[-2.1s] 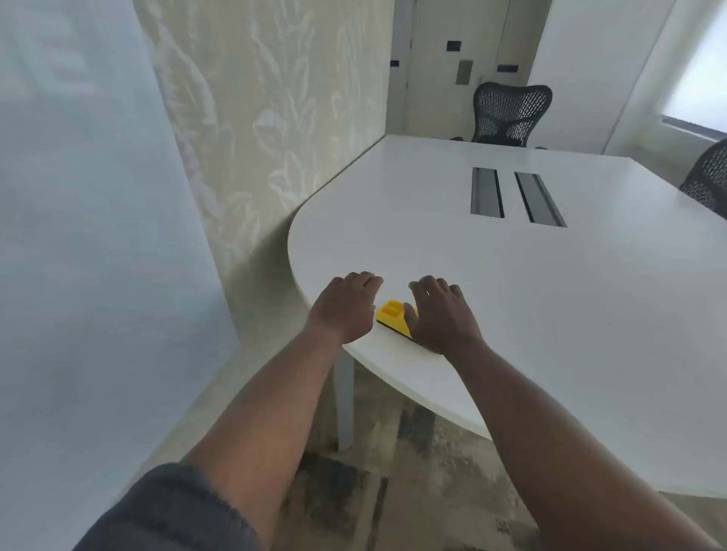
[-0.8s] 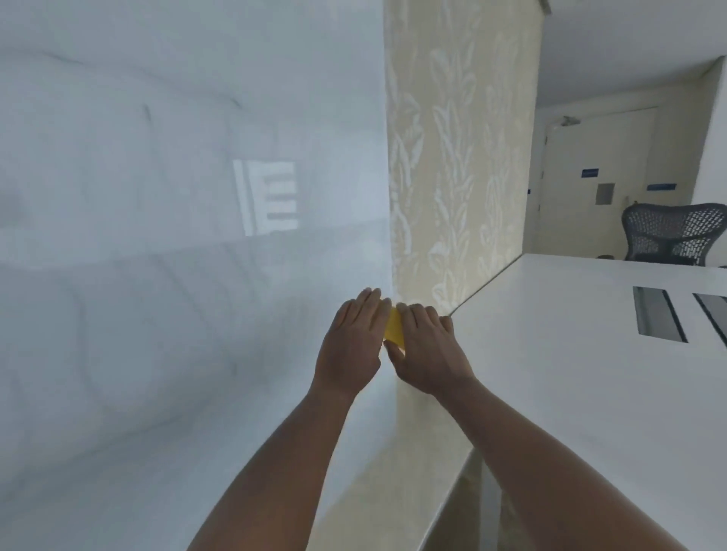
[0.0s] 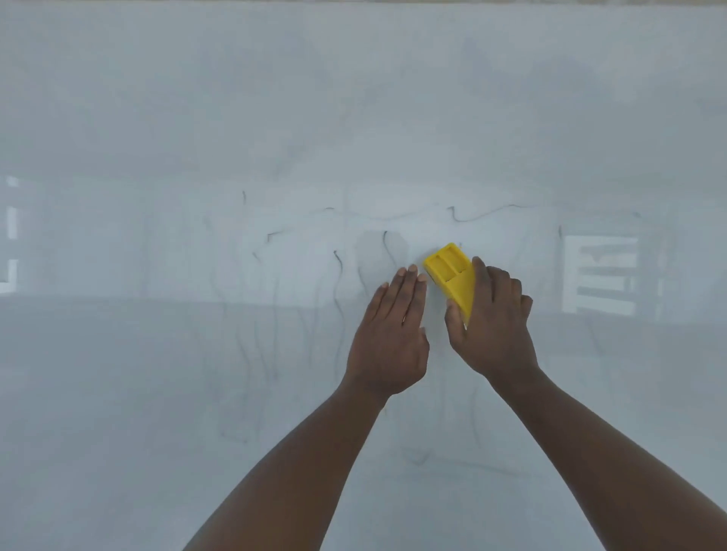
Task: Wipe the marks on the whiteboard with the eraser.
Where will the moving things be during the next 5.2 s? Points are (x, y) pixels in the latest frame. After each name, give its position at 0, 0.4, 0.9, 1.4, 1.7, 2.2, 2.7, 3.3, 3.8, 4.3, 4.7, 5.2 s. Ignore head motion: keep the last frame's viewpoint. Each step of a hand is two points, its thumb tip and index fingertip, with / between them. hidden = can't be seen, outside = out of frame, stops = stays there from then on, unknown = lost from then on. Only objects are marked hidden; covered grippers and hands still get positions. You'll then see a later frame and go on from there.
yellow whiteboard eraser: (459, 283) (352, 241) (272, 202) (166, 279) (186, 362) (224, 482) (225, 399) (306, 217) (523, 250) (295, 282) (333, 297) (468, 345)
left hand: (415, 328)/(413, 278) (238, 309)/(231, 263) (151, 294)/(135, 256) (149, 302)/(135, 265) (149, 319)/(134, 283) (173, 343)/(156, 305) (174, 344)/(159, 305) (212, 273)/(199, 235) (212, 273)/(196, 234) (213, 283)/(197, 246) (217, 310)/(203, 273) (218, 312)/(203, 273)
right hand: (455, 303)/(481, 266) (349, 258)/(381, 225) (273, 206)/(303, 186) (173, 289)/(176, 256) (189, 373)/(191, 342) (223, 499)/(220, 471) (228, 411)/(229, 381) (304, 222)/(331, 197) (519, 244)/(560, 249) (294, 290)/(318, 265) (333, 302)/(360, 280) (470, 334)/(512, 341)

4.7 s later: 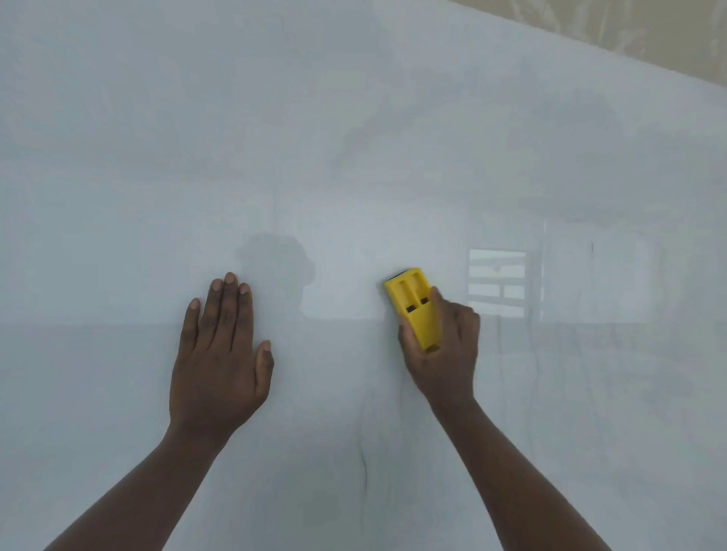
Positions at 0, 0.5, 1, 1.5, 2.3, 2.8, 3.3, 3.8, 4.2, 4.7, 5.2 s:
yellow whiteboard eraser: (419, 312) (548, 355) (345, 455) (421, 518) outside (527, 436) (352, 497) (537, 369) (643, 308) (572, 229) (592, 233)
left hand: (255, 336)/(232, 286) (256, 338)/(234, 287) (265, 377)/(244, 325) (278, 414)/(254, 365) (280, 415)/(256, 365) (279, 415)/(256, 364) (296, 411)/(270, 361) (437, 316)/(420, 269) (472, 296)/(452, 251) (472, 296)/(453, 252) (493, 289)/(477, 243)
right hand: (408, 318)/(438, 292) (543, 344)/(572, 349) (328, 464)/(365, 433) (409, 527)/(442, 503) outside/(379, 543) (514, 428)/(547, 433) (338, 505)/(363, 469) (525, 377)/(555, 353) (633, 304)/(657, 301) (560, 235)/(583, 218) (586, 238)/(607, 222)

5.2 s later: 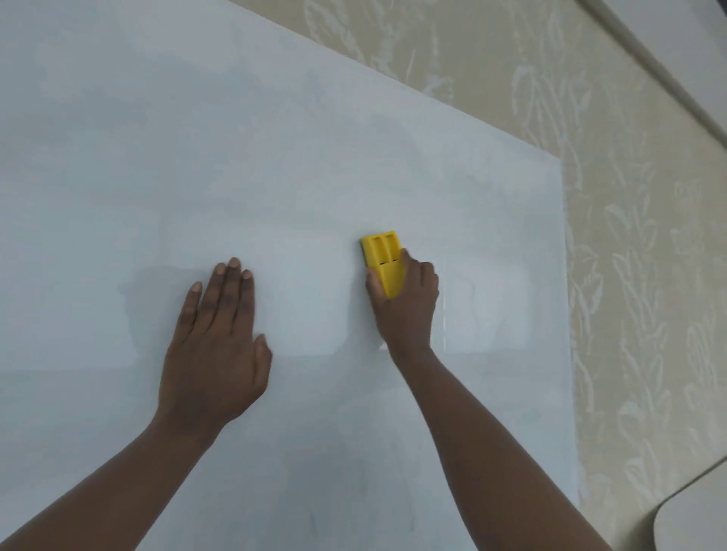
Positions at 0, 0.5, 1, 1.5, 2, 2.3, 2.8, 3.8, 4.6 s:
yellow whiteboard eraser: (385, 266) (488, 332) (480, 529) outside (475, 465) (464, 438) (404, 396) (425, 328) (226, 425)
left hand: (252, 332)/(235, 273) (298, 323)/(282, 271) (298, 333)/(287, 280) (280, 373)/(275, 316) (272, 381)/(265, 325) (273, 381)/(264, 325) (268, 379)/(260, 324) (257, 388)/(225, 332) (147, 494)/(149, 420)
right hand: (375, 271)/(403, 255) (481, 322)/(503, 331) (467, 525)/(495, 522) outside (462, 462)/(487, 464) (454, 433)/(480, 434) (389, 401)/(422, 381) (410, 327)/(440, 317) (205, 450)/(223, 389)

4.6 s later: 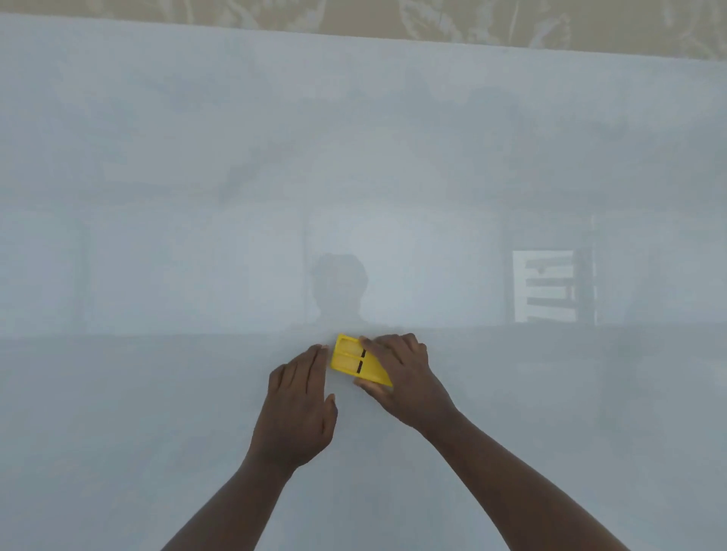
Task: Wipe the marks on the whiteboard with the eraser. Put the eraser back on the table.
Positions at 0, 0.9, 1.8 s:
yellow whiteboard eraser: (368, 364) (444, 427) outside
left hand: (325, 400)/(321, 356) (404, 436)/(404, 389) outside
right hand: (356, 378)/(364, 339) (468, 453)/(485, 405) outside

